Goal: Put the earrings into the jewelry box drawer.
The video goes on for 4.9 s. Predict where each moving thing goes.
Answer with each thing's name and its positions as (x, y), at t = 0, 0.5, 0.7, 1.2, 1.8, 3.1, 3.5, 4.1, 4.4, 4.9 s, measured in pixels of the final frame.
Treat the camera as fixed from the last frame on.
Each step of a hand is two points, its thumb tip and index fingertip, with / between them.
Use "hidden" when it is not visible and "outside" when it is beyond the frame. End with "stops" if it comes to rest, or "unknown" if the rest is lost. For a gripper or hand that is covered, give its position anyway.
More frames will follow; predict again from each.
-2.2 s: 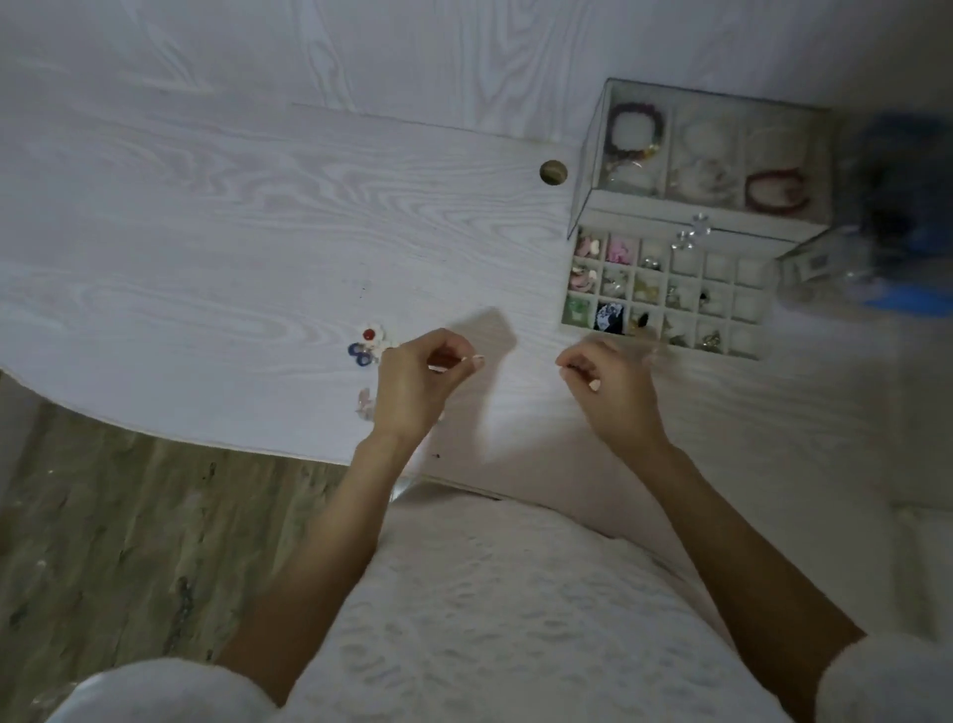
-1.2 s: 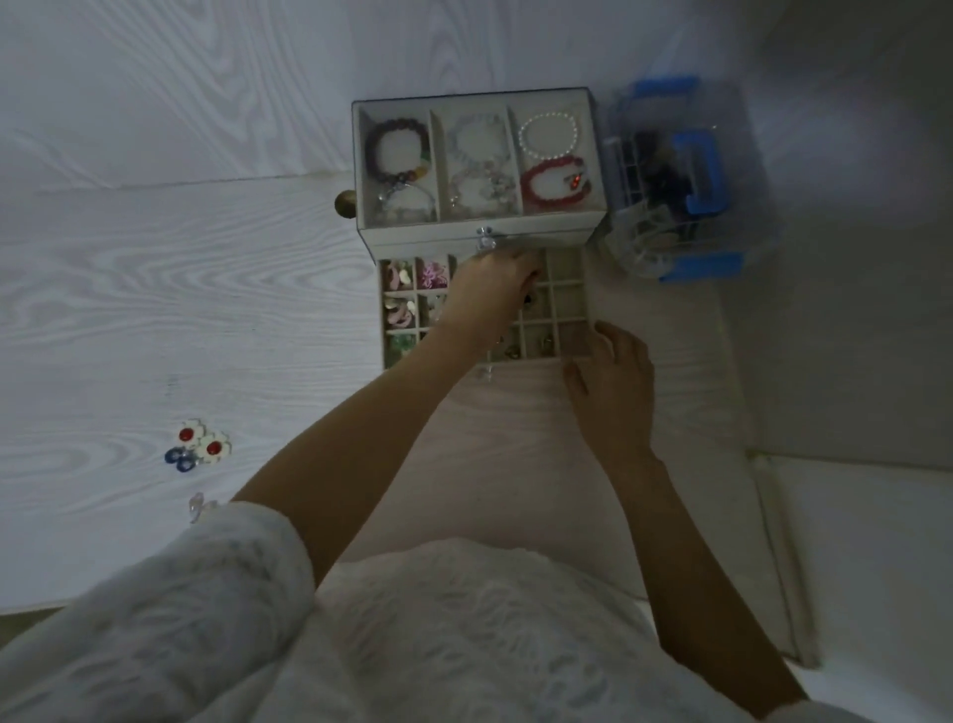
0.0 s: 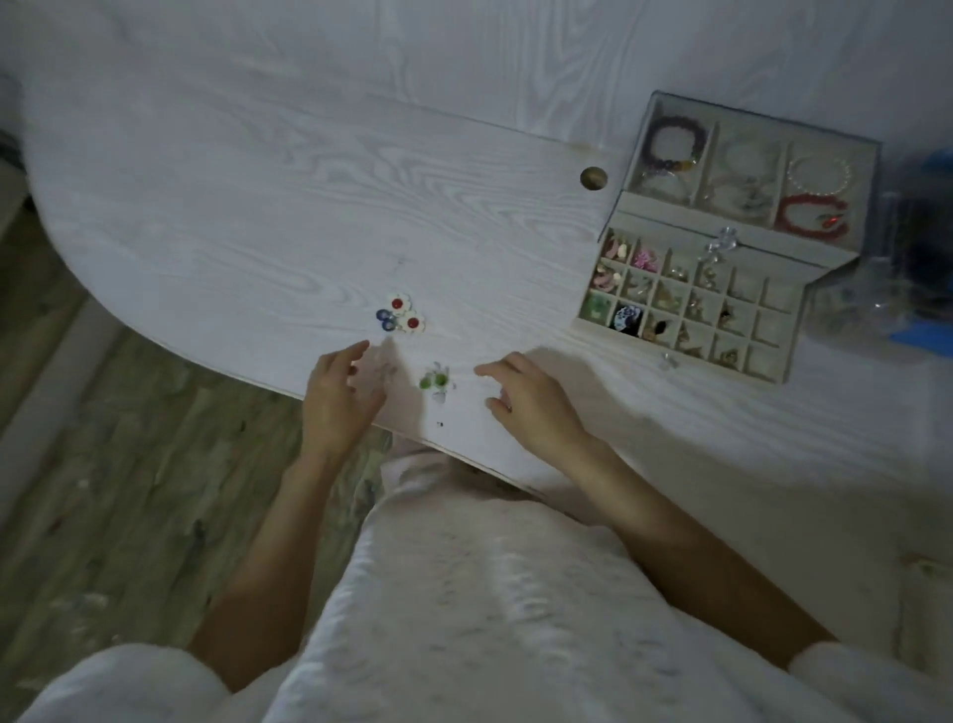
green and white earring: (429, 383) (416, 371) (429, 369) (495, 361) (762, 333) hidden hidden hidden hidden hidden
green and white earring: (442, 379) (441, 370) (453, 371) (639, 393) (765, 357) hidden hidden hidden hidden hidden
translucent pink earring: (379, 359) (379, 359) (379, 359) (379, 359) (379, 359) (379, 359) (377, 363) (420, 366) (518, 374) (685, 325)
translucent pink earring: (384, 371) (384, 371) (384, 371) (384, 371) (384, 371) (384, 371) (394, 358) (473, 372) (624, 391) (762, 324)
left hand: (381, 386)/(365, 346) (408, 378)/(403, 339) (432, 378)/(433, 354) (494, 361)/(500, 356) (760, 332)/(753, 330) (402, 373)/(371, 343) (386, 370)/(378, 355) (413, 371)/(419, 362) (513, 381)/(517, 377) (680, 330)/(690, 322)
right hand: (492, 395)/(478, 364) (445, 383)/(434, 353) (455, 379)/(446, 352) (622, 389)/(620, 389) (764, 373)/(781, 351) (476, 370)/(462, 354) (396, 360)/(376, 341) (483, 377)/(468, 362) (622, 395)/(626, 384) (763, 336)/(770, 310)

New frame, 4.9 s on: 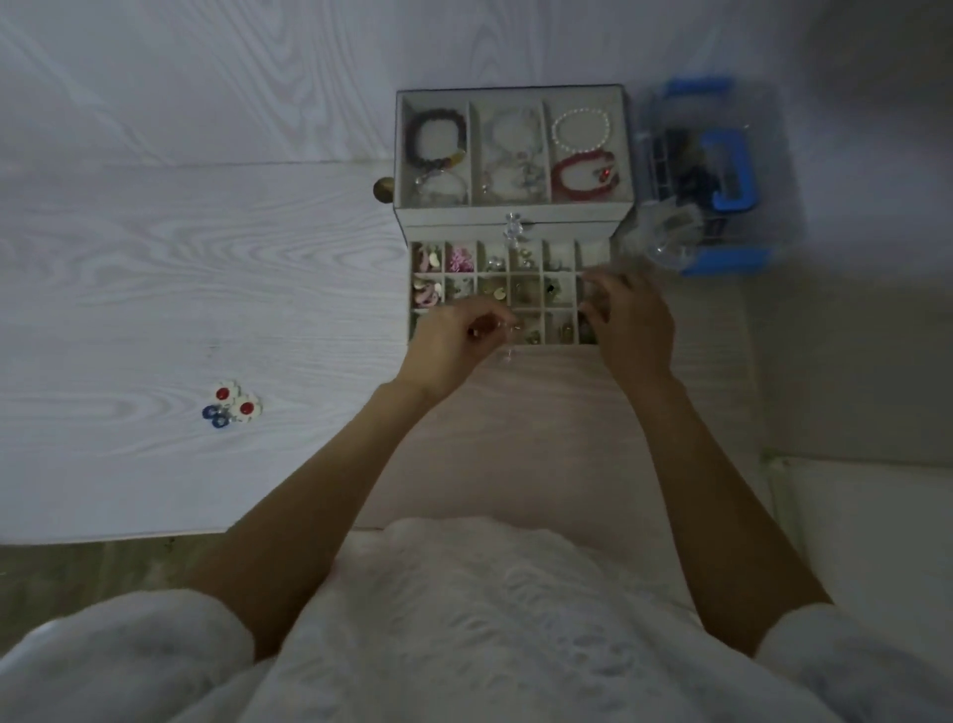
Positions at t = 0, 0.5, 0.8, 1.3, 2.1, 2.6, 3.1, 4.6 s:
white flower earring with red center and blue bead: (220, 397) (220, 397) (220, 397) (220, 397) (268, 395) (321, 379) (483, 271) (589, 255)
white flower earring with red center and blue bead: (244, 410) (244, 410) (244, 410) (244, 410) (349, 405) (462, 362) hidden hidden
left hand: (505, 333)/(511, 322) (592, 292)/(594, 273) (553, 318)/(556, 306) (223, 440)/(198, 402) (273, 406)/(269, 377) (324, 388)/(320, 377) (494, 275)/(486, 267) (583, 251)/(586, 239)
right hand: (588, 306)/(587, 278) (609, 322)/(607, 292) (597, 322)/(593, 306) (333, 425)/(323, 407) (345, 413)/(342, 400) (454, 364)/(450, 355) (600, 264)/(598, 245) (599, 297)/(600, 261)

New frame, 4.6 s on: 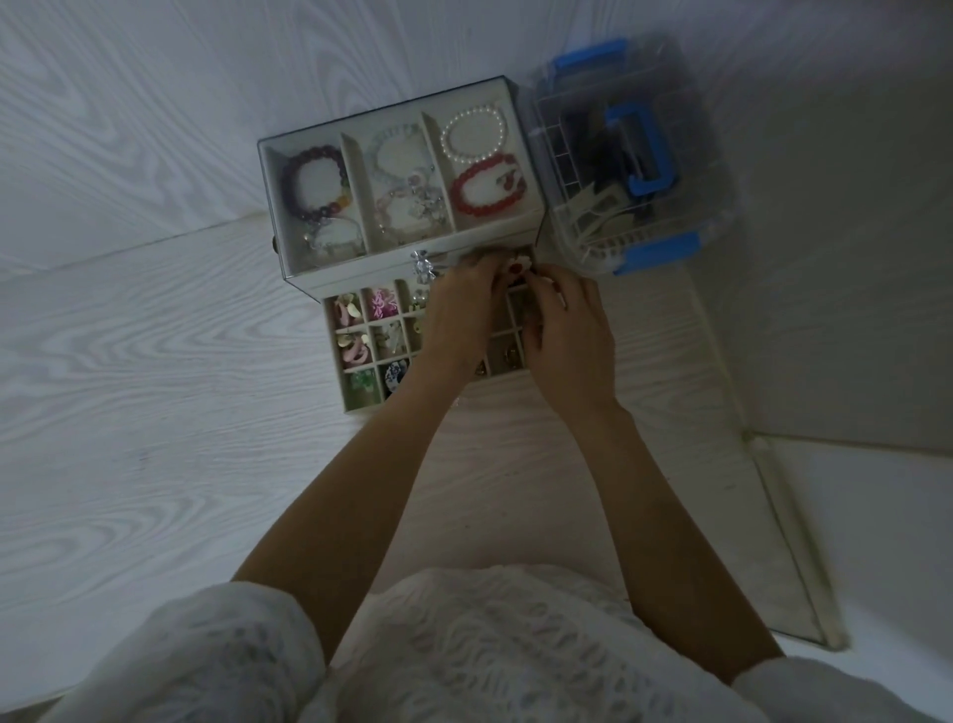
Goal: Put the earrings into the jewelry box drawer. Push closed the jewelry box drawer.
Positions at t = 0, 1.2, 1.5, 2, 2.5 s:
jewelry box drawer with compartments: (444, 331) (444, 331) (444, 331) (437, 316) (431, 282)
left hand: (509, 267)/(510, 251) (469, 336)/(483, 314) (399, 368)/(382, 340) (359, 389)/(333, 353) (359, 341)/(310, 290)
right hand: (537, 312)/(530, 273) (522, 311)/(518, 261) (542, 348)/(542, 304) (542, 378)/(561, 321) (498, 339)/(497, 316)

